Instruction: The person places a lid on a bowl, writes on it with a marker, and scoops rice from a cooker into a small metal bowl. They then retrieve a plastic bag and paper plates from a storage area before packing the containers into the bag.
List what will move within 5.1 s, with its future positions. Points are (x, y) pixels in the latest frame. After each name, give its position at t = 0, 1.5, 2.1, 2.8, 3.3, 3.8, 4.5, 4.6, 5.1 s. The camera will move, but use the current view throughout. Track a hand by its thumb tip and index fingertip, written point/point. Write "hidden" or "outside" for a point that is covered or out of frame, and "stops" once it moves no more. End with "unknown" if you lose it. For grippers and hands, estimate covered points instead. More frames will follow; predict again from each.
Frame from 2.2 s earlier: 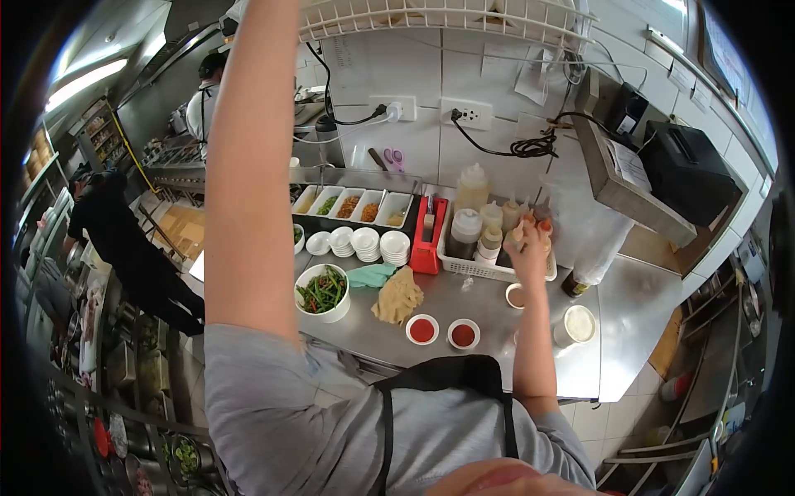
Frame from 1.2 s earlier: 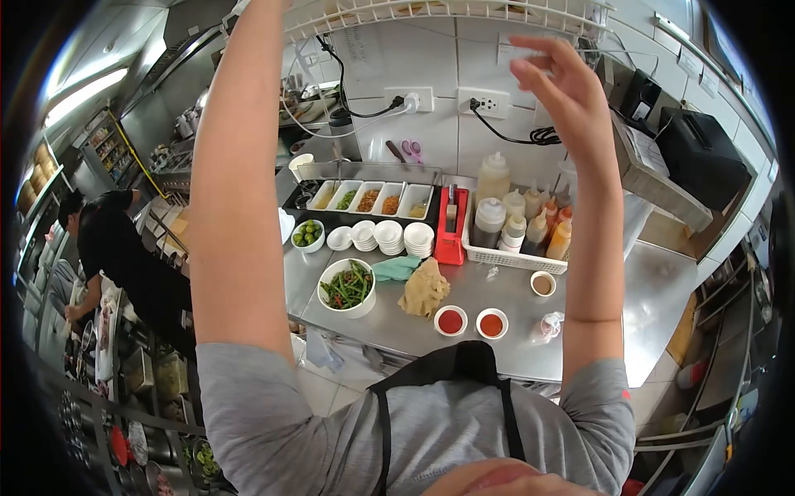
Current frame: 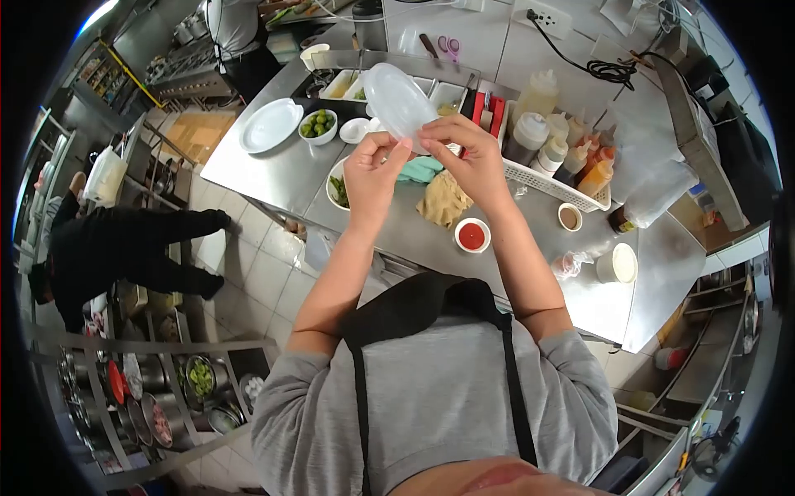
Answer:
clear round plastic lid: (400, 105) (315, 149) (272, 157) (363, 165) (405, 165) (399, 177) (355, 180) (350, 180) (366, 171)
small white cup of orange-red sauce: (514, 249) (514, 249) (514, 249) (514, 249) (565, 269) (642, 296) (661, 243) stops
small white cup of dark red sauce: (472, 236) (472, 236) (472, 236) (472, 236) (472, 236) (472, 236) (472, 236) (472, 236) (592, 237)
left hand: (405, 139)/(405, 137) (267, 164)/(281, 152) (231, 177)/(243, 169) (335, 171)/(334, 161) (374, 166)/(373, 154) (373, 180)/(369, 172) (322, 183)/(319, 179) (316, 178)/(313, 174) (326, 147)/(329, 146)
right hand: (427, 145)/(424, 132) (378, 44)/(359, 9) unknown

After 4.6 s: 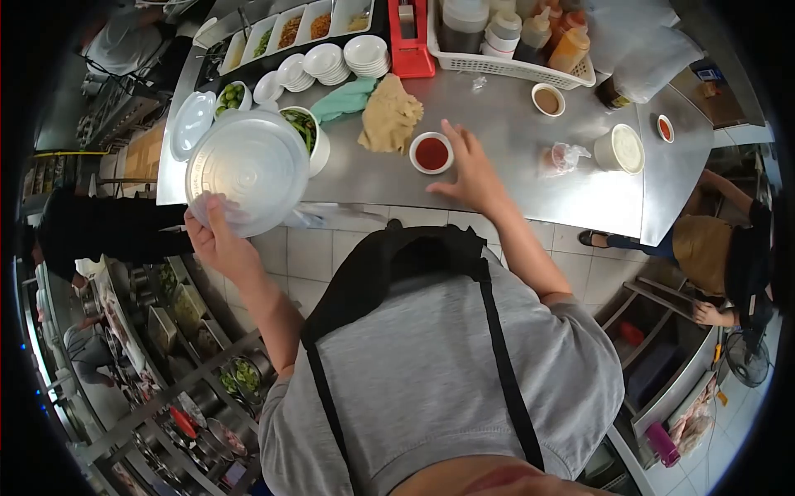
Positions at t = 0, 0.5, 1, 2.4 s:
clear round plastic lid: (247, 172) (276, 139) (368, 124) (426, 136)
small white cup of dark red sauce: (431, 153) (580, 131) (662, 157) (666, 139)
left hand: (209, 196)/(207, 191) (218, 143)/(226, 135) (299, 113)/(307, 107) (416, 130)/(415, 123)
right hand: (437, 176)/(449, 119) (558, 133)/(614, 105) (653, 148)/(686, 156) (447, 85)/(443, 87)

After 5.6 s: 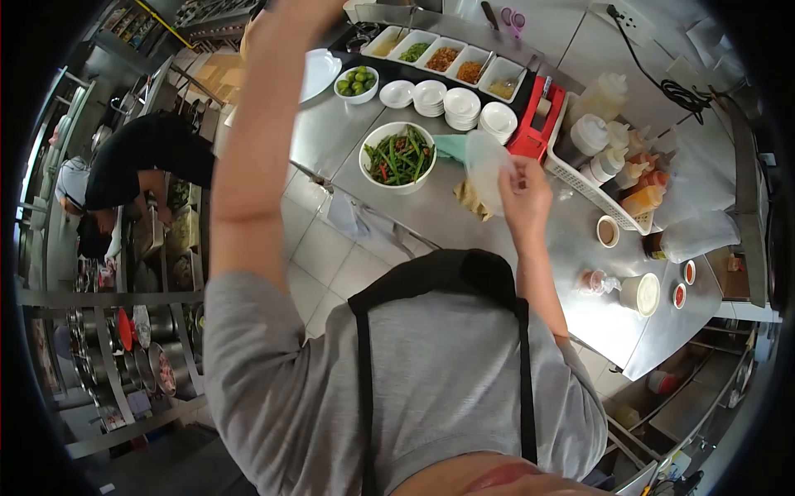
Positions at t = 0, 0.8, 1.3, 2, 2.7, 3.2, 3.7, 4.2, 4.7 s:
clear round plastic lid: (489, 171) (446, 168) (401, 152) (404, 158) (410, 156) (410, 159) (401, 157) stops
strip of clear tape: hidden hidden hidden hidden hidden hidden hidden (519, 158) (448, 136)
left hand: outside (400, 174)/(391, 148) (331, 143)/(352, 141) (375, 149)/(376, 130) (425, 190)/(433, 157) (439, 181)/(417, 146) (473, 168)/(472, 163) (509, 136)/(513, 155) (544, 147)/(524, 153)
right hand: (505, 170)/(511, 160) (472, 144)/(466, 137) (427, 122)/(422, 116) (418, 128)/(403, 123) (419, 121)/(413, 110) (432, 130)/(436, 112) (534, 118)/(539, 131) (538, 153)/(531, 157) (490, 280)/(488, 287)

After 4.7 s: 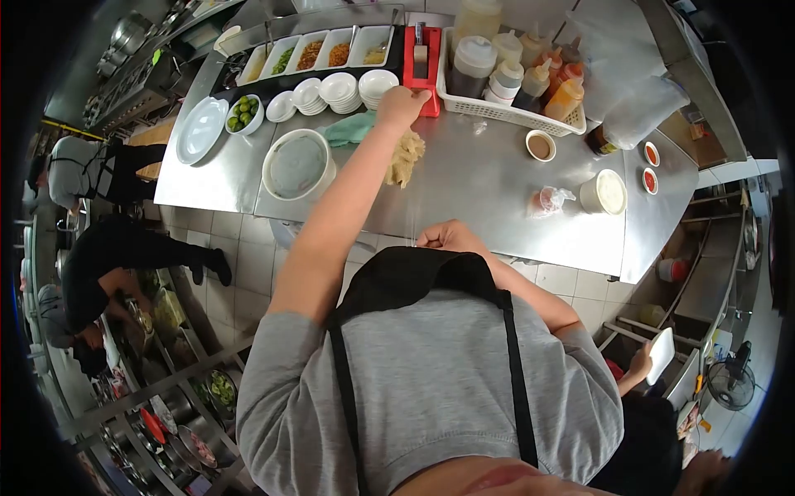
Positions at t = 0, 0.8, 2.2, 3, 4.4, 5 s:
strip of clear tape: (326, 125) (227, 154) (272, 181) hidden hidden hidden
left hand: (430, 91)/(415, 105) (240, 151)/(228, 145) (252, 186)/(257, 172) (280, 171)/(295, 170) (278, 181)/(270, 169) (388, 96)/(396, 110)
right hand: (414, 246)/(417, 254) (341, 163)/(360, 168) (302, 139)/(318, 125) (308, 144)/(321, 116) (416, 62)/(427, 70) (412, 158)/(422, 174)

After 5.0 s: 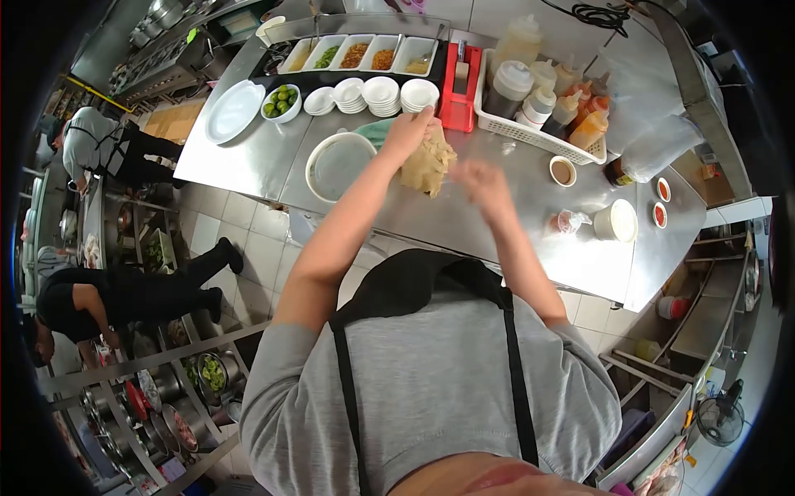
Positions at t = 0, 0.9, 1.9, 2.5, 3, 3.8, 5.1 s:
white paper bowl of green beans: (340, 169) (340, 169) (341, 168) (348, 174) (360, 182) (366, 166) (366, 166)
clear round plastic lid: (340, 166) (340, 166) (341, 166) (348, 173) (360, 180) (366, 165) (366, 165)
black marker pen: hidden hidden hidden hidden hidden (443, 91) (364, 153)
left hand: (431, 106)/(436, 120) (369, 80)/(366, 75) (302, 136)/(322, 150) (319, 163)/(322, 172) (336, 170)/(308, 169) (410, 193)/(383, 154) (372, 219)/(355, 224)
right hand: (451, 165)/(458, 181) (427, 214)/(443, 230) (372, 189)/(375, 189) (384, 175)/(385, 173) (456, 39)/(463, 42) (465, 53)/(458, 55) (347, 165)/(356, 167)

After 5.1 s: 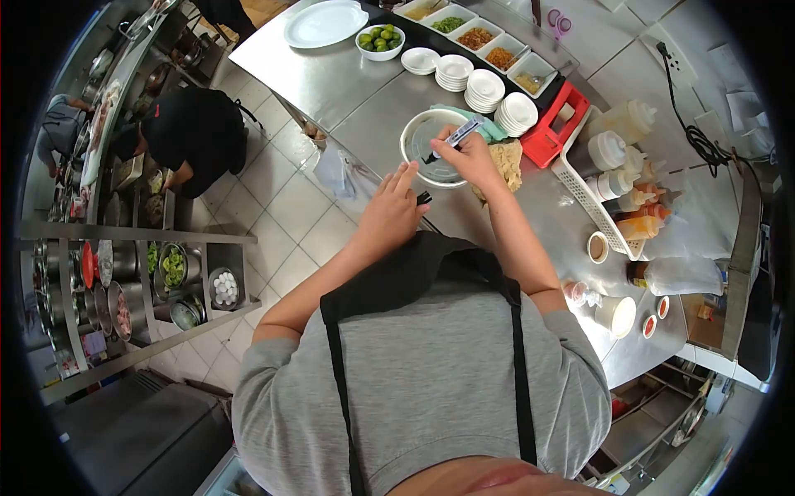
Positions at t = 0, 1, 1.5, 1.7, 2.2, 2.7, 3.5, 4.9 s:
white paper bowl of green beans: (439, 149) (439, 149) (439, 149) (439, 149) (439, 149) (439, 149) (439, 149) (547, 279)
clear round plastic lid: (439, 148) (439, 148) (439, 148) (439, 148) (439, 148) (439, 148) (439, 148) (547, 278)
black marker pen: (455, 139) (462, 132) (469, 132) (473, 130) (478, 128) (486, 126) (522, 137) hidden
right hand: (433, 141)/(439, 147) (442, 134)/(448, 142) (449, 131)/(453, 139) (453, 128)/(457, 137) (458, 126)/(463, 133) (466, 122)/(467, 130) (496, 141)/(494, 142) (601, 308)/(585, 281)

